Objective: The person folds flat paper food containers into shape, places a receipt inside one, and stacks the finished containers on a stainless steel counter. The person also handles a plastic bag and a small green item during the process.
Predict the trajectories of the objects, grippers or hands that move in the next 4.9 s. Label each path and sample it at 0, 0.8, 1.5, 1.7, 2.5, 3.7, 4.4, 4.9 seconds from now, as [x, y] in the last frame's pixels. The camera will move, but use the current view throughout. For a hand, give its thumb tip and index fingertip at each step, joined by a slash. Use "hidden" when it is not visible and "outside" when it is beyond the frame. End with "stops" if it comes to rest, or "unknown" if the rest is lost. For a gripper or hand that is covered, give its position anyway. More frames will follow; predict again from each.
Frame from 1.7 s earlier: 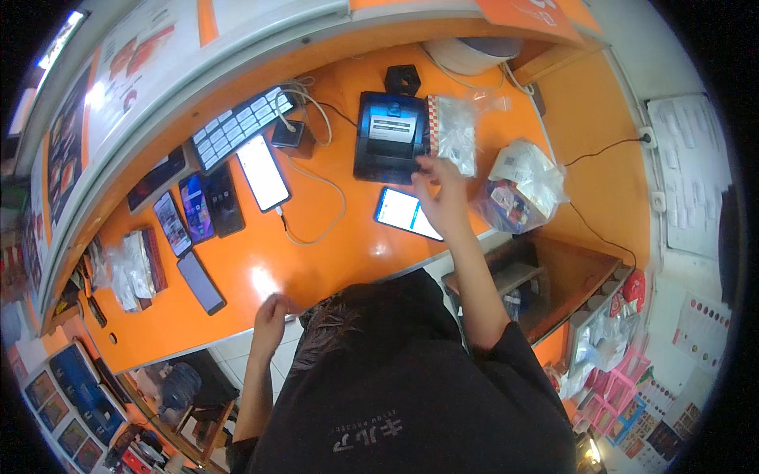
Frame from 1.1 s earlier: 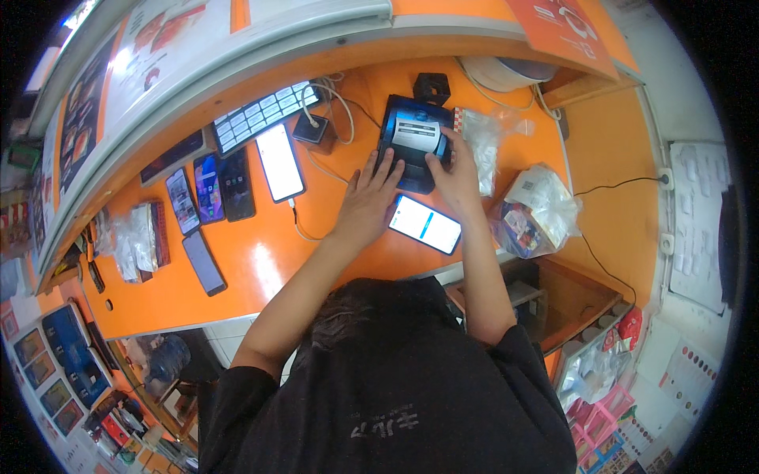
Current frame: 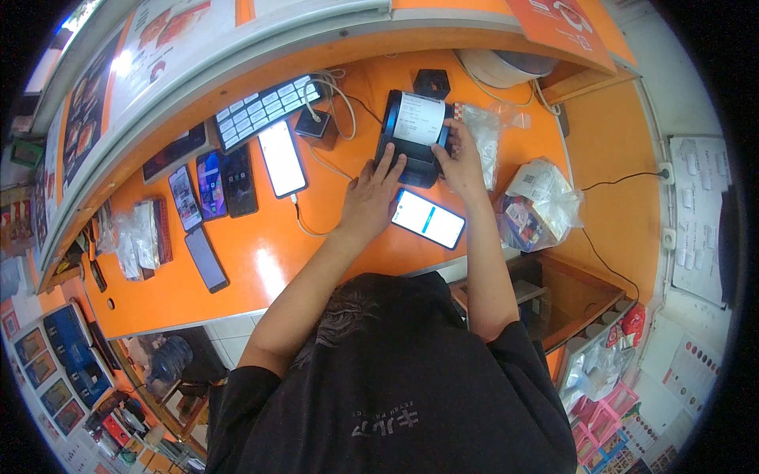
right hand: [436, 148]/[444, 125] [432, 148]/[438, 135] [446, 125]/[445, 127] [448, 123]/[444, 123] [446, 131]/[445, 131] [452, 108]/[451, 104] [448, 122]/[449, 115] [451, 129]/[453, 123]

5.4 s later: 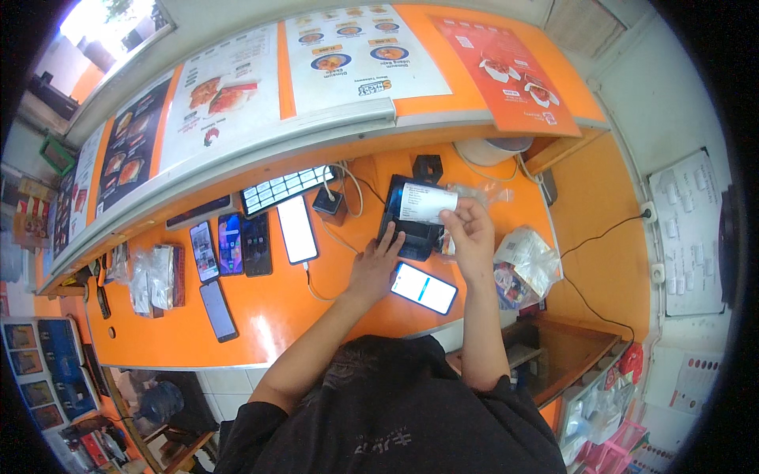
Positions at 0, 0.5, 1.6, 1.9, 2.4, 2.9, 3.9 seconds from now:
white printed receipt: [428, 204] [431, 204] [433, 211] [420, 273] [494, 300] [414, 313] [377, 309]
left hand: [395, 268]/[399, 234] [395, 269]/[399, 234] [393, 266]/[397, 231] [389, 268]/[396, 235] [396, 266]/[397, 234] [400, 271]/[408, 266] [385, 294]/[382, 277]
right hand: [445, 211]/[447, 204] [448, 214]/[451, 207] [451, 231]/[456, 221] [440, 297]/[443, 288] [511, 292]/[518, 286] [420, 295]/[446, 259] [392, 284]/[390, 264]

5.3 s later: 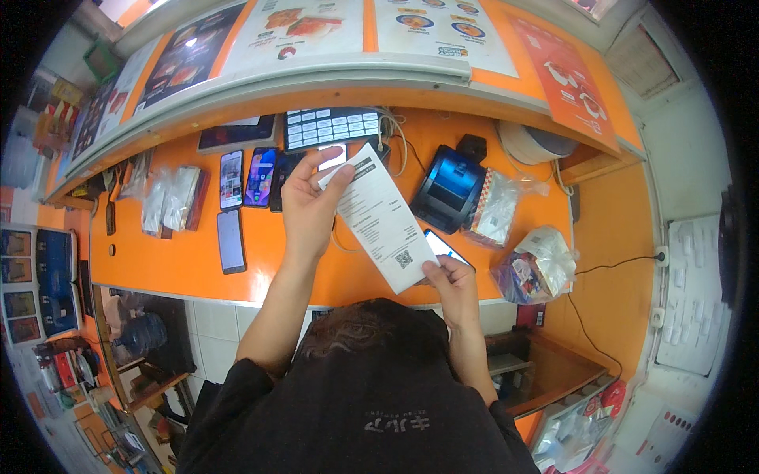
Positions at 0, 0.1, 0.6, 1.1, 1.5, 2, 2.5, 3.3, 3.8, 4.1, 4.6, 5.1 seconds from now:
white printed receipt: [379, 218] [381, 217] [381, 210] [373, 212] [373, 210] [365, 207] [370, 202] [374, 201] [369, 195] [366, 192] [368, 189] [375, 185]
left hand: [350, 170]/[341, 151] [350, 170]/[342, 152] [347, 165]/[339, 149] [343, 166]/[369, 149] [333, 159]/[373, 138] [328, 157]/[364, 131] [333, 152]/[367, 130] [345, 139]/[386, 130] [341, 134]/[379, 125] [339, 131]/[376, 121] [341, 128]/[379, 120] [344, 124]/[383, 117]
right hand: [424, 266]/[417, 264] [429, 263]/[421, 262] [439, 254]/[428, 246] [433, 257]/[423, 248] [434, 261]/[420, 249] [410, 266]/[391, 263] [400, 268]/[386, 298] [423, 251]/[398, 256] [421, 250]/[397, 265] [406, 259]/[393, 269] [387, 267]/[381, 275] [389, 268]/[380, 267]

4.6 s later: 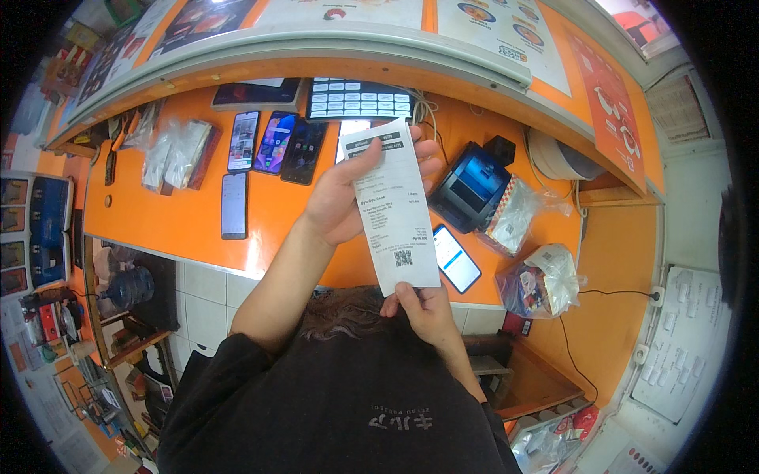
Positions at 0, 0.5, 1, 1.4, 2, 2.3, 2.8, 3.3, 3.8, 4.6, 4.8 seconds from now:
white printed receipt: [390, 205] [398, 202] [440, 245] [440, 365] outside outside outside outside outside outside outside
left hand: [374, 135]/[416, 131] [379, 132]/[422, 129] [467, 189]/[500, 200] [499, 370]/[506, 372] outside outside outside outside outside outside outside
right hand: [395, 285]/[386, 291] [396, 286]/[387, 282] [412, 328]/[394, 323] [399, 425]/[391, 404] outside outside outside outside outside outside outside

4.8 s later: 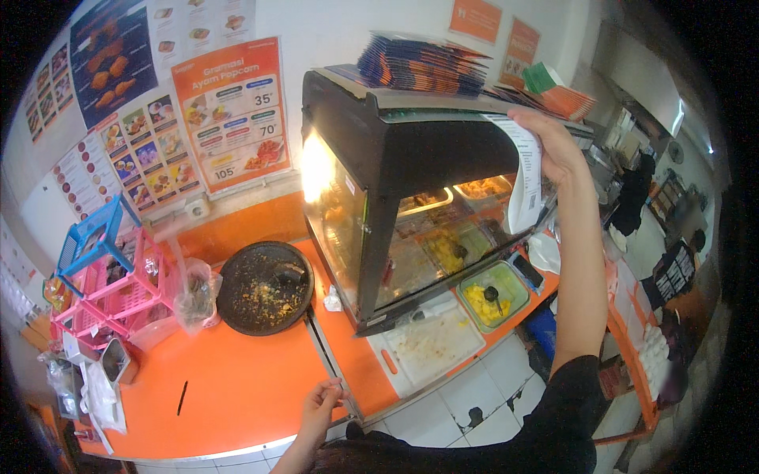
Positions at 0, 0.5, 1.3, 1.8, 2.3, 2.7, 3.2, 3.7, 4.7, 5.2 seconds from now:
white printed receipt: [524, 173] [518, 169] [497, 173] stops
clear plastic bag: [104, 396] [104, 396] [104, 396] [104, 396] [104, 396] [110, 391] [86, 391] [138, 419] outside outside
left hand: [336, 388]/[338, 381] [329, 383]/[333, 377] [322, 398]/[325, 389] [256, 412]/[260, 403] [124, 396]/[125, 393] [111, 392]/[111, 393] [72, 378]/[74, 379] [157, 455]/[155, 451] outside/[233, 471] outside/[224, 463]
right hand: [517, 113]/[507, 111] [508, 105]/[516, 101] [562, 144]/[556, 138] [333, 389]/[341, 398] [229, 464]/[237, 462] [223, 472]/[233, 468] [200, 455]/[207, 454] [151, 428]/[154, 421] outside outside

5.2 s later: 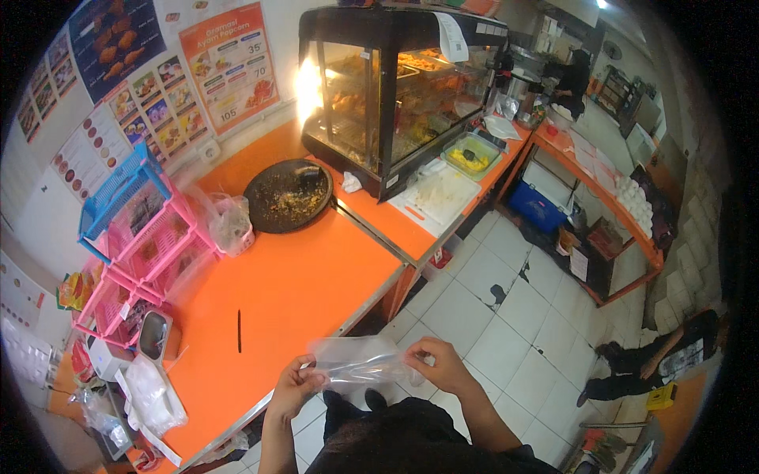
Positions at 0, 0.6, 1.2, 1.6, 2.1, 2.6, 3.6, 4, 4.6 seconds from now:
clear plastic bag: [359, 363] [387, 352] [394, 362] [376, 374] [370, 367] [394, 373] [396, 399] [373, 414] [416, 389]
left hand: [322, 380]/[319, 363] [323, 375]/[325, 356] [344, 373]/[336, 356] [377, 386]/[366, 370] [314, 368]/[305, 360] [359, 377]/[363, 366] [321, 388]/[338, 390] [284, 372]/[294, 395] [361, 410]/[351, 374]
right hand: [405, 362]/[410, 357] [444, 335]/[444, 333] [437, 340]/[442, 330] [396, 373]/[396, 372] [435, 361]/[436, 358] [412, 362]/[413, 351] [460, 372]/[451, 389] [439, 385]/[432, 414] [479, 349]/[449, 344]

